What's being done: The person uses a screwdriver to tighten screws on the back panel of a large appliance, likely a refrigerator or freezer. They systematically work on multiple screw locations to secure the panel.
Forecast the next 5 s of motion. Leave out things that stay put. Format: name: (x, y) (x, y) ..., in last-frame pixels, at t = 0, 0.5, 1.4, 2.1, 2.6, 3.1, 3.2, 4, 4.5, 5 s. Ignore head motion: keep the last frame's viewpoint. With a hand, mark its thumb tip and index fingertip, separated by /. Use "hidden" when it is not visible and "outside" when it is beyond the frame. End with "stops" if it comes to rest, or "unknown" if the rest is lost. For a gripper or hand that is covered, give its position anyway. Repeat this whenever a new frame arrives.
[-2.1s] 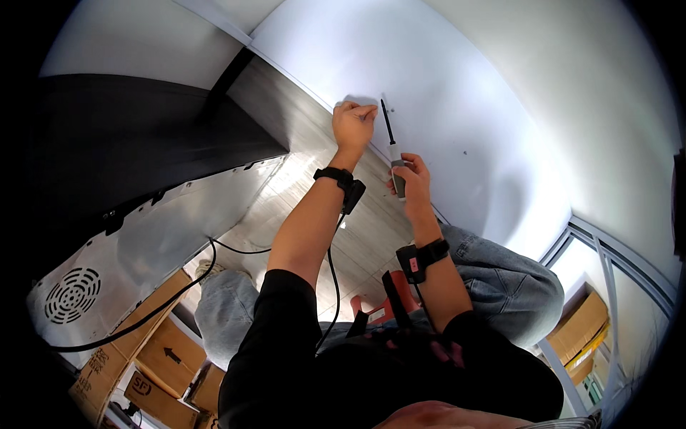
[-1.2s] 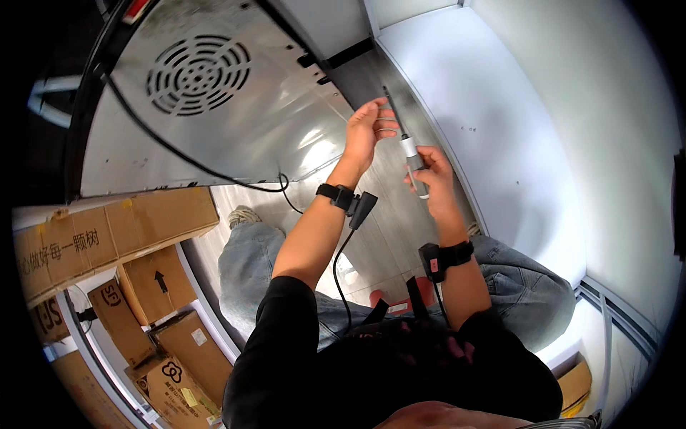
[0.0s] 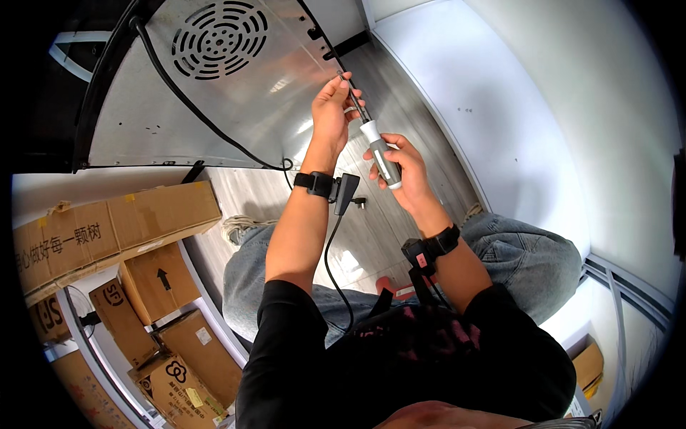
screwdriver with gray and white handle: (372, 133) (373, 132) (369, 133) (371, 133) (370, 135) (397, 140) (413, 141) (449, 150) (420, 141) (374, 145)
small metal screw: (340, 73) (340, 73) (342, 73) (340, 74) (340, 74) (377, 80) (402, 82) (453, 106) stops
left hand: (344, 81)/(351, 76) (345, 81)/(351, 76) (355, 82)/(353, 79) (354, 85)/(353, 81) (348, 87)/(349, 78) (372, 79)/(381, 81) (394, 80)/(401, 84) (448, 114)/(448, 109) (405, 104)/(411, 105) (348, 99)/(358, 95)
right hand: (389, 152)/(380, 139) (391, 150)/(380, 138) (368, 156)/(375, 134) (370, 153)/(372, 138) (368, 157)/(373, 139) (394, 159)/(397, 145) (409, 158)/(411, 146) (443, 159)/(448, 153) (416, 155)/(420, 146) (381, 159)/(379, 147)

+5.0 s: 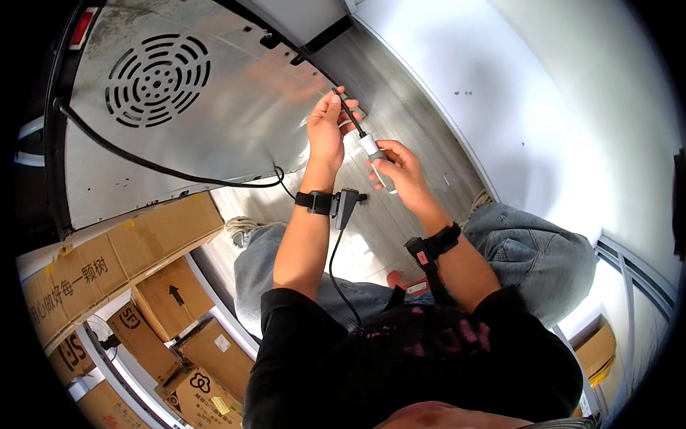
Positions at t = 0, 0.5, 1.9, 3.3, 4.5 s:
left hand: (335, 96)/(345, 90) (341, 103)/(346, 98) (348, 103)/(345, 100) (344, 97)/(347, 98) (335, 98)/(349, 93)

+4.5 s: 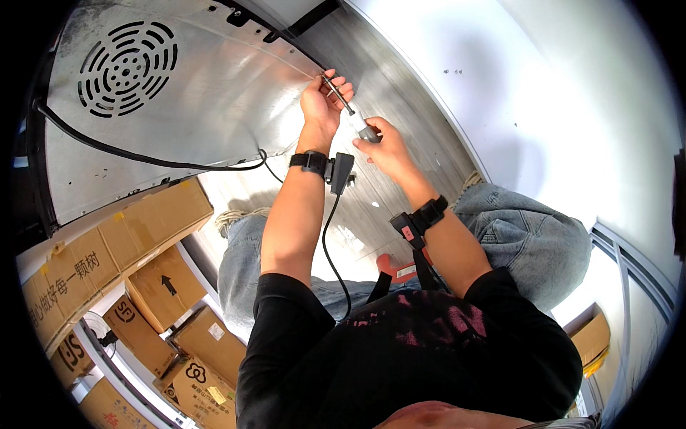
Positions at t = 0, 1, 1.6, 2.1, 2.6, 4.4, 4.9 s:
screwdriver with gray and white handle: (357, 121) (357, 123) (406, 127) (445, 125) (436, 121) (369, 128) (367, 129)
small metal screw: (323, 75) (324, 73) (390, 66) (436, 69) stops
left hand: (320, 77)/(334, 72) (320, 77)/(330, 73) (380, 67)/(387, 65) (429, 79)/(430, 75) (426, 83)/(425, 74) (351, 92)/(348, 92) (350, 94)/(347, 93)
right hand: (356, 142)/(363, 127) (363, 143)/(365, 124) (405, 141)/(406, 128) (441, 136)/(444, 126) (432, 134)/(434, 122) (372, 144)/(378, 135) (371, 147)/(374, 135)

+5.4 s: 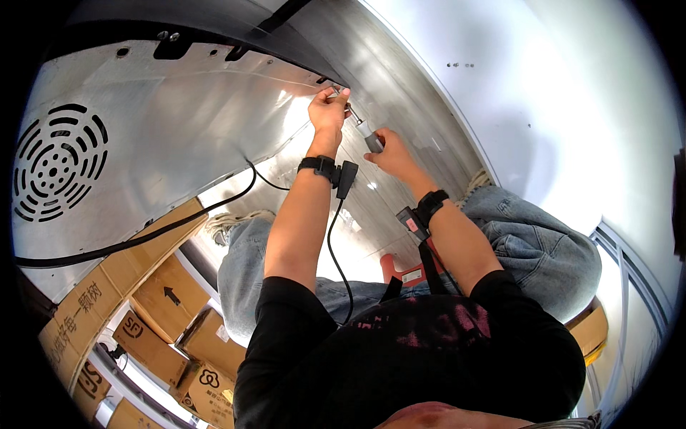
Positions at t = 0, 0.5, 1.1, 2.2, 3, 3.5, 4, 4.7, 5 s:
screwdriver with gray and white handle: (364, 130) (362, 131) (361, 132) (363, 133) (410, 130) (429, 132) (425, 132) (377, 137) (370, 134)
small metal screw: (333, 89) (332, 88) (333, 89) (334, 88) (399, 79) (407, 58) (437, 65) (443, 67) (443, 67)
left hand: (344, 92)/(340, 89) (344, 93)/(341, 90) (342, 90)/(341, 91) (340, 93)/(340, 88) (394, 72)/(399, 73) (406, 56)/(408, 56) (433, 68)/(434, 63) (353, 100)/(361, 98) (346, 103)/(348, 100)
right hand: (366, 153)/(372, 134) (367, 155)/(369, 145) (361, 157)/(368, 143) (369, 157)/(372, 136) (409, 146)/(412, 133) (426, 144)/(433, 134) (419, 145)/(424, 137) (381, 156)/(382, 142) (381, 144)/(381, 145)

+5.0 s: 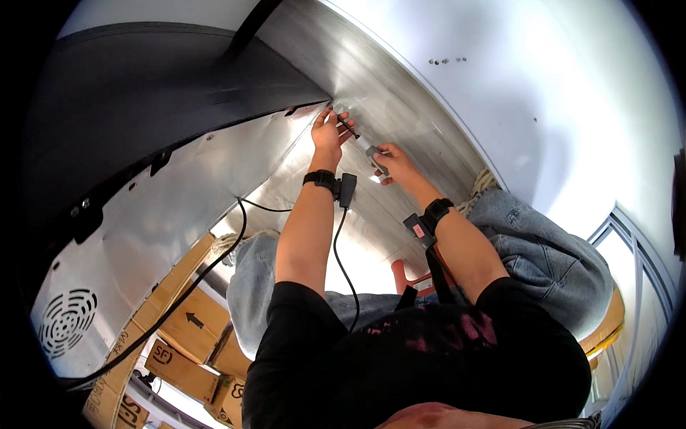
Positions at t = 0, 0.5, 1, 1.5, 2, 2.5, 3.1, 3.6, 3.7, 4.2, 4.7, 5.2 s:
right hand: (375, 154)/(376, 152) (376, 146)/(374, 148) (378, 147)/(373, 149) (374, 152)/(378, 139) (377, 154)/(378, 137) (380, 154)/(380, 137) (383, 152)/(380, 135) (380, 158)/(376, 141) stops

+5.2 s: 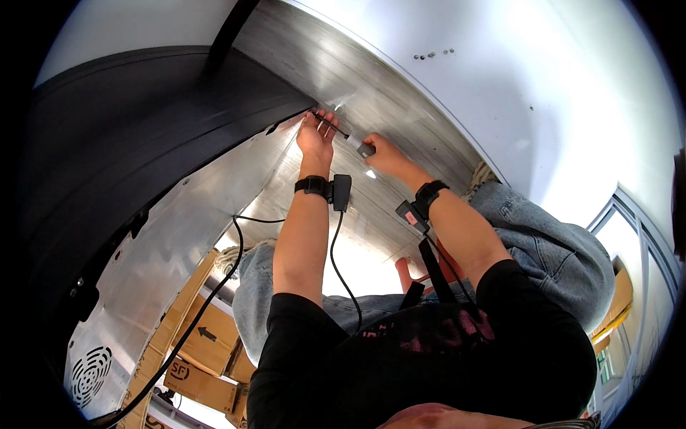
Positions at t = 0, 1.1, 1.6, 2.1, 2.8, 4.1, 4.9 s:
screwdriver with gray and white handle: (354, 142) (389, 140) (391, 138) (355, 153) (225, 359) (174, 385) (171, 381)
small metal screw: (313, 113) (407, 55) (409, 60) (409, 60) hidden hidden hidden
left hand: (309, 114)/(316, 111) (404, 63)/(403, 58) (402, 69)/(399, 55) (316, 132)/(312, 123) (154, 360)/(147, 345) (118, 332)/(112, 321) (120, 343)/(113, 327)
right hand: (364, 162)/(363, 142) (388, 155)/(389, 143) (386, 151)/(388, 138) (355, 171)/(353, 158) (256, 370)/(238, 353) (194, 401)/(184, 376) (200, 399)/(186, 370)

